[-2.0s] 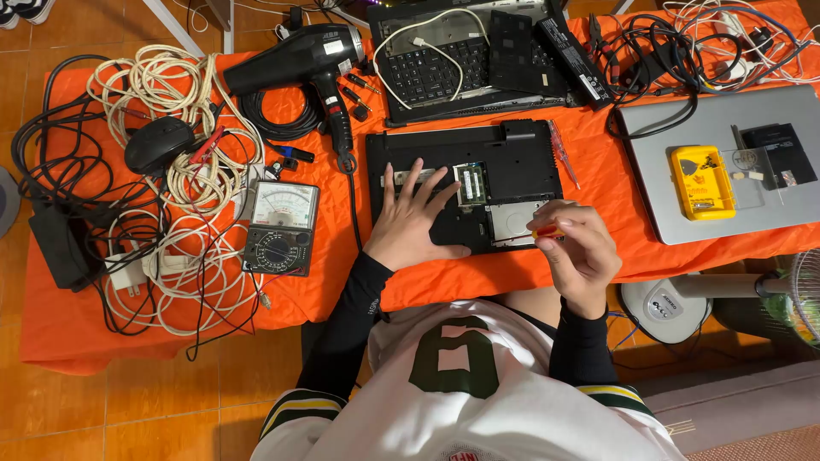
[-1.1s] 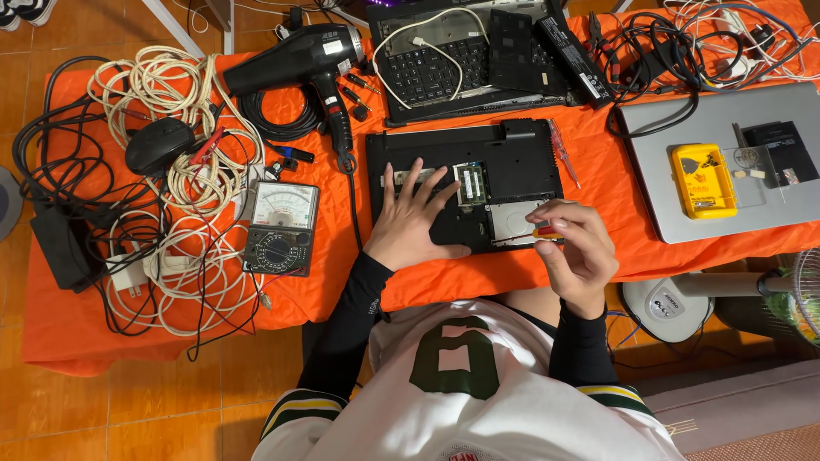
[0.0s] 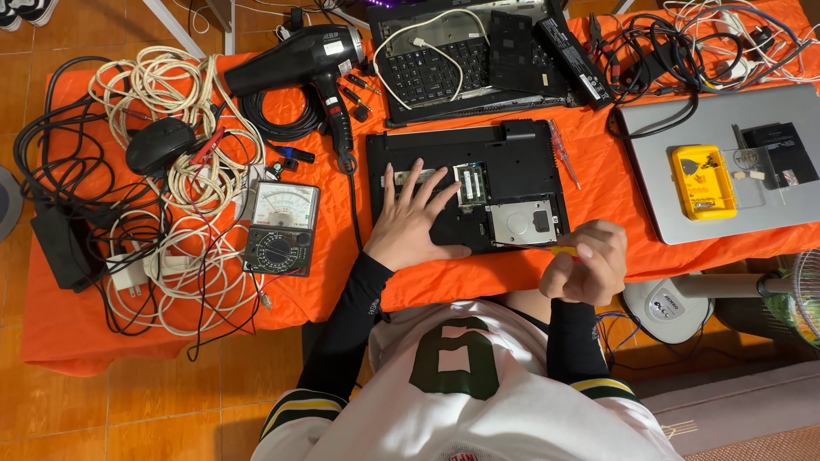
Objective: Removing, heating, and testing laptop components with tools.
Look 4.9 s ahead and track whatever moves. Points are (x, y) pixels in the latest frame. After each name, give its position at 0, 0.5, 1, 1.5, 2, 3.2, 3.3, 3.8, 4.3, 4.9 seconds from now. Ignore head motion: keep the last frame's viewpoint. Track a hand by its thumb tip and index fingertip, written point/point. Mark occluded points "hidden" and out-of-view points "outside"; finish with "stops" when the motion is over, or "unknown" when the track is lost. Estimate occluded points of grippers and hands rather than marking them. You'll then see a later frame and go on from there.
yellow-handled screwdriver: (550, 248) (542, 228) (537, 225) (535, 230) (539, 229) (653, 204) (685, 200) (734, 217) (782, 233) (778, 246)
left hand: (467, 261)/(456, 185) (467, 262)/(454, 187) (467, 261)/(455, 186) (467, 265)/(453, 189) (467, 265)/(453, 190) (465, 263)/(450, 196) (463, 261)/(448, 197) (463, 256)/(451, 194) (462, 260)/(449, 200) (447, 264)/(437, 212)
right hand: (567, 249)/(583, 241) (560, 219)/(573, 199) (540, 222)/(562, 196) (541, 230)/(563, 204) (547, 228)/(570, 202) (677, 207)/(728, 196) (720, 208)/(777, 204) (802, 232)/outside (816, 240)/outside (814, 258)/outside

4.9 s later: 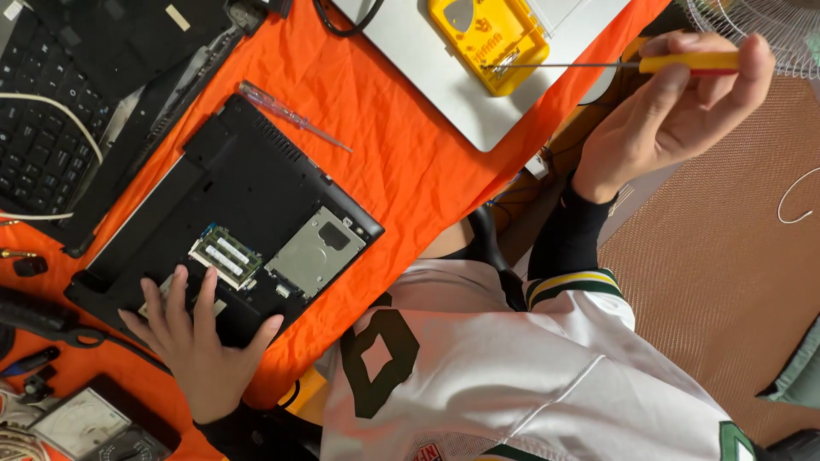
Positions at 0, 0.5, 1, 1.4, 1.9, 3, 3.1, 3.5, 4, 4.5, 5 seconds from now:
yellow-handled screwdriver: (628, 64) (648, 73) (602, 34) (411, 54) (359, 74) (304, 81) (305, 82) (293, 71) (285, 72) (303, 99) (298, 141)
red multimeter probe: outside outside outside outside outside outside outside outside outside outside (33, 453)
left hand: (280, 316)/(213, 276) (276, 316)/(211, 281) (272, 318)/(187, 288) (254, 326)/(155, 298) (241, 346)/(160, 317) (228, 339)/(154, 308) (230, 336)/(156, 305) (129, 403)/(71, 413) outside outside outside
right hand: (677, 68)/(761, 44) (702, 68)/(788, 49) (650, 61)/(622, 73) (418, 83)/(442, 69) (327, 125)/(343, 130) (307, 162)/(290, 153) (309, 160)/(291, 150) (312, 152)/(294, 142) (309, 155)/(289, 144) (314, 174)/(290, 159) (312, 237)/(307, 229)

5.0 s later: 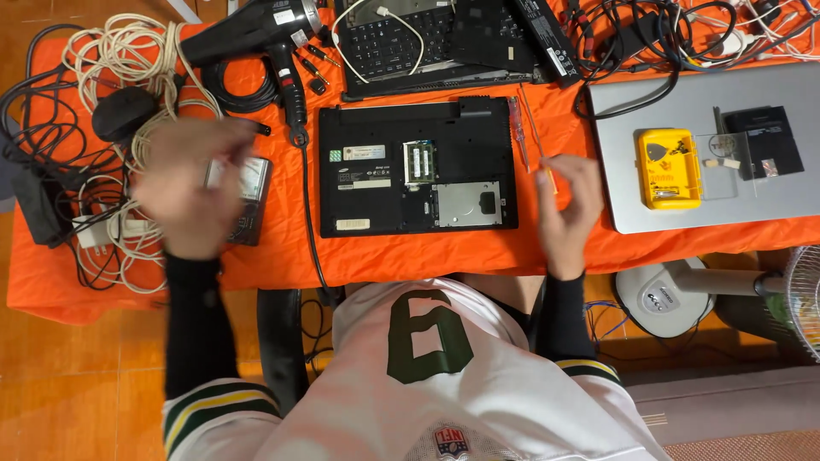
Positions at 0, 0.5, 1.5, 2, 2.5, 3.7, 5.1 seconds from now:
red multimeter probe: (282, 157) (430, 234) (414, 191) (418, 196) (427, 199) (430, 202) (432, 207)
black multimeter probe: hidden (446, 232) (466, 221) (457, 242) (457, 248) (447, 269) (453, 266)
left hand: (235, 147)/(243, 135) (433, 231)/(437, 224) (420, 193)/(419, 190) (426, 196)/(420, 196) (430, 205)/(424, 198) (430, 209)/(426, 200) (429, 216)/(424, 203)
right hand: (537, 173)/(542, 164) (439, 230)/(444, 211) (453, 223)/(463, 221) (452, 234)/(450, 240) (447, 235)/(447, 239) (424, 261)/(433, 256) (430, 254)/(437, 255)

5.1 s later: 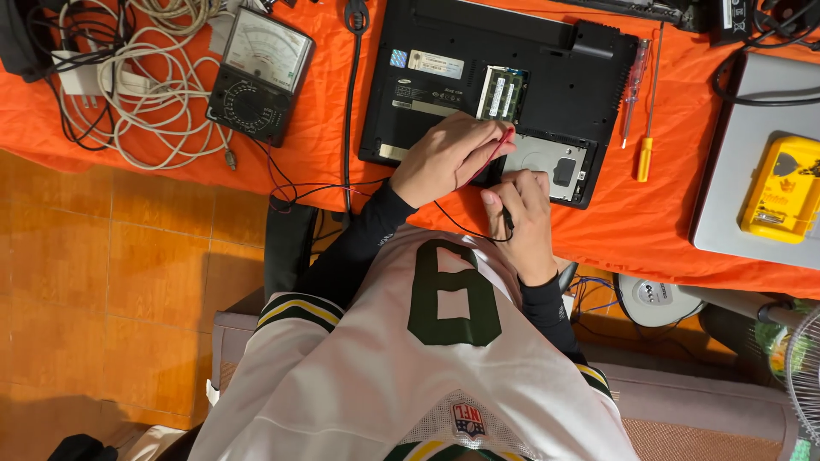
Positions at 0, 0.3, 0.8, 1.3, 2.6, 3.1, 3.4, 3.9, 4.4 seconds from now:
red multimeter probe: (507, 136) (509, 137) (503, 134) (505, 134) (509, 140) (499, 182) (519, 216) (339, 105) outside
black multimeter probe: (505, 213) (507, 213) (507, 216) (509, 216) (508, 208) (521, 191) (524, 184) (516, 182) outside
left hand: (498, 146)/(498, 128) (497, 147)/(497, 126) (499, 147)/(496, 133) (497, 143)/(498, 129) (505, 149)/(503, 141) (507, 176)/(516, 166) (511, 214)/(526, 208) (497, 204)/(528, 212) outside
right hand: (482, 191)/(489, 193) (486, 190)/(491, 193) (483, 193)/(491, 192) (485, 191)/(492, 191) (488, 188)/(497, 190) (507, 192)/(511, 180) (514, 195)/(530, 159) (505, 197)/(525, 155) (503, 192)/(514, 161)

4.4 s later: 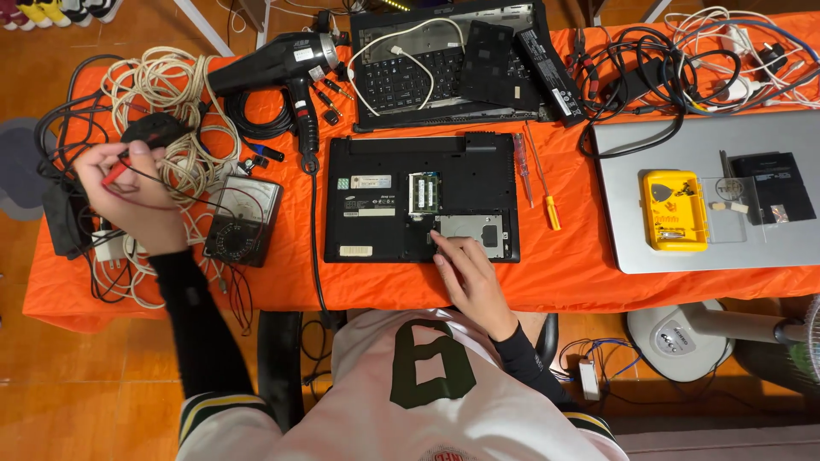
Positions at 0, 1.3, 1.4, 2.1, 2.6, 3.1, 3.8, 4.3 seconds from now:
black multimeter probe: (151, 141) (188, 152) stops
left hand: (135, 148)/(124, 153) (372, 94)/(374, 83) (374, 98)/(376, 89) (381, 93)/(384, 85) (387, 96)/(391, 88) (394, 96)/(399, 87) (398, 113)/(404, 105) (399, 114)/(405, 106)
right hand: (438, 260)/(435, 233) (499, 111)/(487, 95) (499, 103)/(487, 89) (491, 111)/(480, 100) (491, 116)/(480, 105) (493, 113)/(482, 101) (488, 126)/(479, 114) (487, 128)/(477, 115)

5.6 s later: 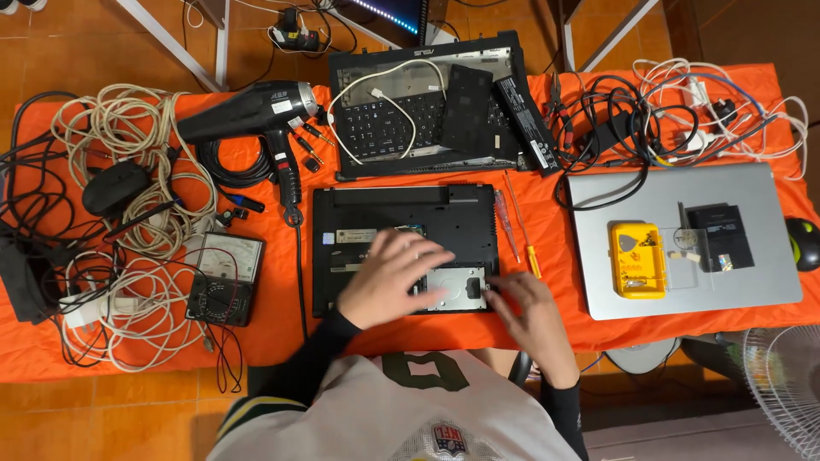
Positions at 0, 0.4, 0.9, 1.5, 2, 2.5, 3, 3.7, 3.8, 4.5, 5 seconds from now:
clear red tester screwdriver: (506, 224) (506, 224) (506, 224) (561, 226) (550, 267) (557, 268) (554, 264) (543, 265) (542, 270) (539, 278) (539, 278)
left hand: (444, 288)/(446, 252) (472, 320)/(472, 272) (477, 315)/(476, 274) (476, 314)/(476, 272) (476, 317)/(474, 265) (477, 319)/(474, 266) (479, 316)/(457, 258) (481, 304)/(459, 251) (482, 309)/(460, 249) (484, 327)/(476, 274) (484, 328)/(475, 275)
right hand: (492, 294)/(496, 275) (518, 258)/(526, 243) (516, 235)/(529, 224) (550, 246)/(548, 227) (545, 267)/(563, 246) (562, 269)/(595, 243) (559, 265)/(593, 239) (541, 265)/(568, 244) (540, 270)/(567, 248) (541, 279)/(566, 254) (542, 276)/(567, 256)

